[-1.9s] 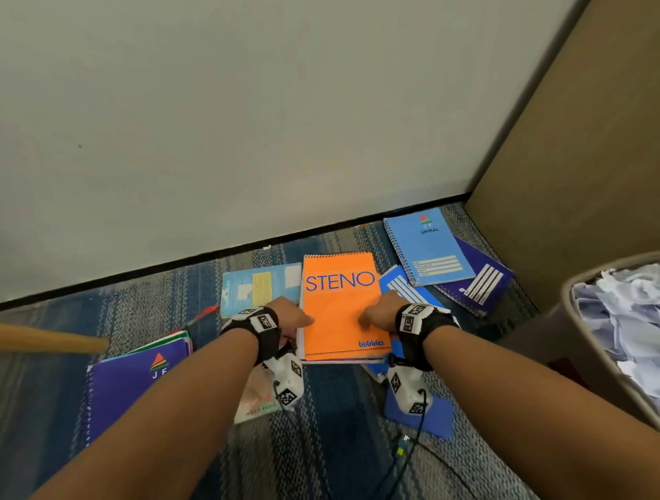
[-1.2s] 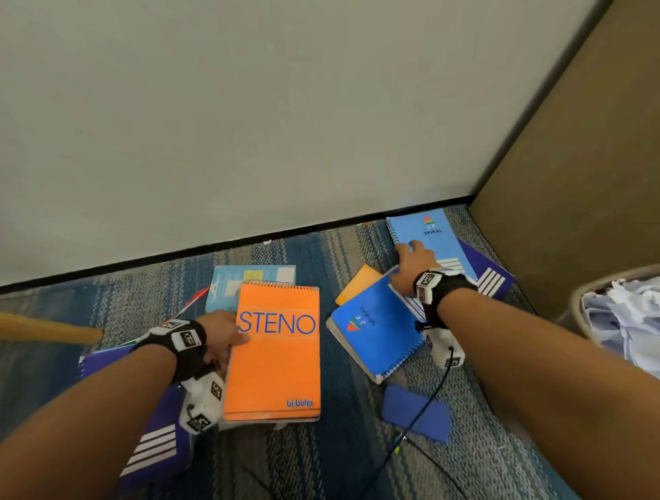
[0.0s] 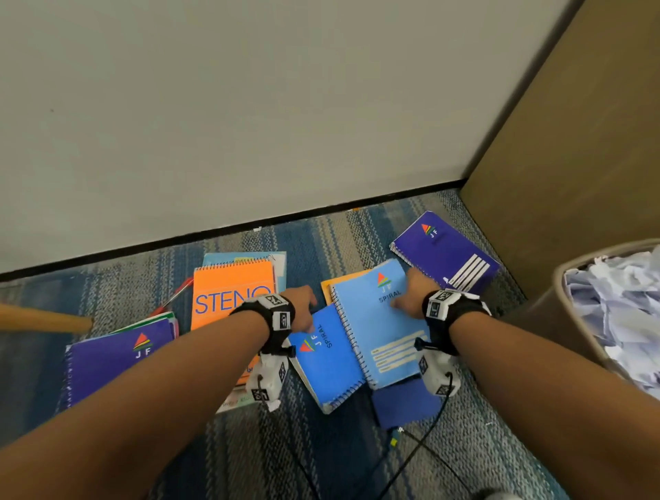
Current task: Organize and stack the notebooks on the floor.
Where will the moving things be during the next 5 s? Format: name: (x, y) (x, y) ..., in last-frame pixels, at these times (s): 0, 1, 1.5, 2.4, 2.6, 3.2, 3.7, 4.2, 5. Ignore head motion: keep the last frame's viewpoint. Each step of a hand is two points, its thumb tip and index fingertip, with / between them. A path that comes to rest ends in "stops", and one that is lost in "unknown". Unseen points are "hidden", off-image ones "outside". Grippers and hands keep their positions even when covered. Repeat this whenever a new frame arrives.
light blue spiral notebook: (379, 323) (336, 309) (307, 317) (272, 292) (247, 297) (294, 174) hidden hidden hidden
bright blue spiral notebook: (328, 356) (277, 316) (273, 333) (259, 362) (257, 373) hidden hidden hidden hidden
purple JF spiral notebook: (444, 255) (444, 255) (392, 264) (325, 228) (264, 272) (281, 226) (320, 207) (319, 211) (325, 240)
left hand: (312, 327)/(312, 305) (300, 290)/(301, 273) (275, 288)/(257, 272) (232, 254)/(217, 239) (234, 248)/(232, 236) (281, 203)/(267, 176) (292, 200)/(285, 193) (298, 230)/(298, 209) (308, 317)/(311, 304)
right hand: (393, 300)/(407, 280) (356, 253)/(361, 250) (405, 277)/(432, 249) (363, 205)/(358, 197) (317, 245)/(310, 237) (328, 222)/(334, 196) (355, 208)/(364, 202) (348, 222)/(351, 205) (398, 300)/(407, 297)

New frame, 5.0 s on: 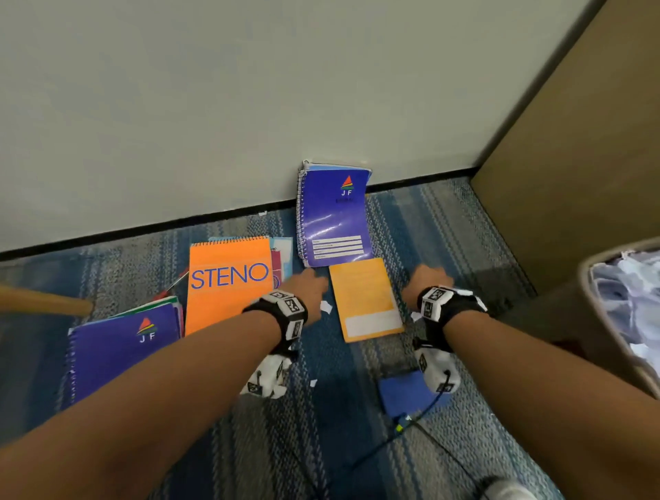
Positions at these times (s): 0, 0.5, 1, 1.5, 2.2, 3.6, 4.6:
white paper scrap: (279, 392) (279, 392) (279, 392) (321, 318) (418, 145) hidden hidden
left hand: (315, 305)/(318, 292) (309, 317)/(315, 313) (279, 356)/(279, 356) (284, 383)/(281, 386) (431, 150)/(431, 151) (412, 163)/(428, 171) (148, 320)/(139, 314)
right hand: (407, 290)/(416, 288) (420, 314)/(421, 313) (306, 381)/(307, 377) (317, 375)/(313, 374) (432, 254)/(424, 247) (469, 165)/(487, 167) (335, 209)/(362, 199)

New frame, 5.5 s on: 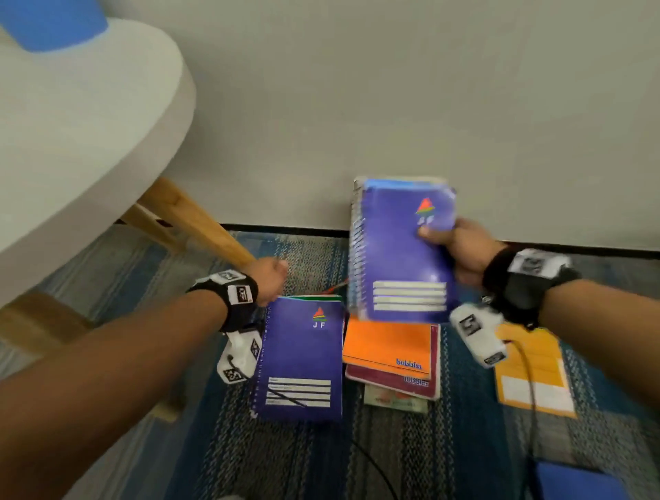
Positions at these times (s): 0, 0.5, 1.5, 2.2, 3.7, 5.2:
purple JF spiral notebook: (404, 250) (307, 352) (285, 320) (283, 336) (303, 312) (312, 327)
notebook stack with purple JF cover: (301, 358) (296, 331) (284, 270) (280, 284) hidden hidden
left hand: (288, 261)/(284, 284) (295, 320)/(279, 324) (265, 320)/(246, 260) (255, 338)/(250, 288) (283, 304)/(268, 270) (298, 396)/(296, 398)
right hand: (413, 238)/(406, 223) (314, 336)/(347, 319) (305, 325)/(318, 283) (300, 343)/(302, 291) (321, 314)/(328, 295) (340, 394)/(335, 387)

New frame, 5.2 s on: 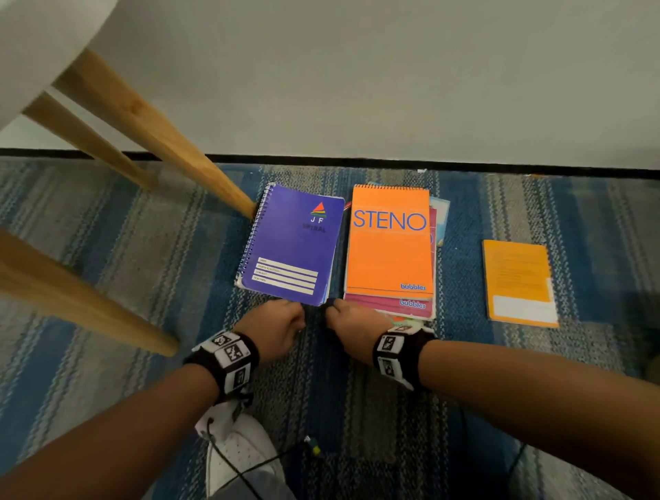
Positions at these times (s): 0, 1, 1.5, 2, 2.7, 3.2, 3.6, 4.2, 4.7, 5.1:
yellow and green Tennis book: (519, 282) (519, 282) (519, 282) (519, 282) (513, 284) (527, 272) (578, 237) (555, 208) (488, 274) (475, 287)
pastel blue picture book: (439, 219) (439, 219) (439, 219) (439, 219) (439, 219) (432, 208) (453, 212) (531, 271) (497, 309) (505, 331)
left hand: (296, 325)/(294, 328) outside outside unknown
right hand: (338, 321)/(333, 315) outside outside unknown

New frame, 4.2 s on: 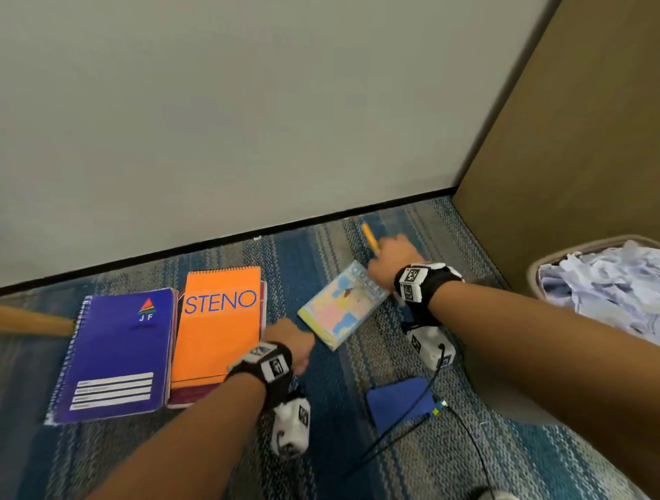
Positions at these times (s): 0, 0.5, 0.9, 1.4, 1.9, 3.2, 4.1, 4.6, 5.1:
purple JF spiral notebook: (117, 355) (117, 355) (117, 355) (117, 355) (117, 355) (116, 359) (137, 373) (118, 412) (118, 412)
yellow and green Tennis book: (371, 239) (354, 306) (348, 321) (331, 309) stops
pastel blue picture book: (343, 304) (332, 344) (340, 364) (278, 361) stops
blue whiteboard eraser: (401, 403) (401, 403) (401, 403) (401, 403) (394, 337) (250, 292) hidden hidden (259, 322)
red pen: hidden hidden hidden hidden hidden hidden hidden (155, 306) (173, 283)
left hand: (308, 342)/(304, 354) (319, 334)/(309, 314) (321, 340)/(310, 340) (336, 332)/(309, 313) (337, 336)/(312, 321) (140, 271)/(133, 271) (111, 402)/(124, 393) (125, 314)/(121, 308) (167, 301)/(165, 300)
right hand: (370, 260)/(380, 259) (363, 317)/(385, 294) (362, 328)/(373, 314) (391, 375)/(389, 358) (396, 360)/(405, 343) (231, 300)/(265, 270) (202, 329)/(217, 299) (205, 331)/(220, 298) (239, 294)/(235, 283)

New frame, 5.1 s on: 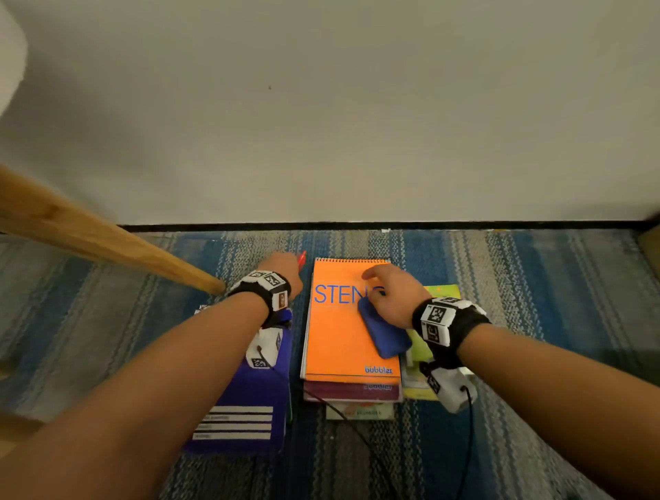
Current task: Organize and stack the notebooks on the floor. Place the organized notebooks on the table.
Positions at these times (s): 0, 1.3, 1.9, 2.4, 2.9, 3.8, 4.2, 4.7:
purple JF spiral notebook: (245, 387) (245, 387) (245, 387) (245, 387) (245, 387) (244, 379) (245, 378) (199, 369)

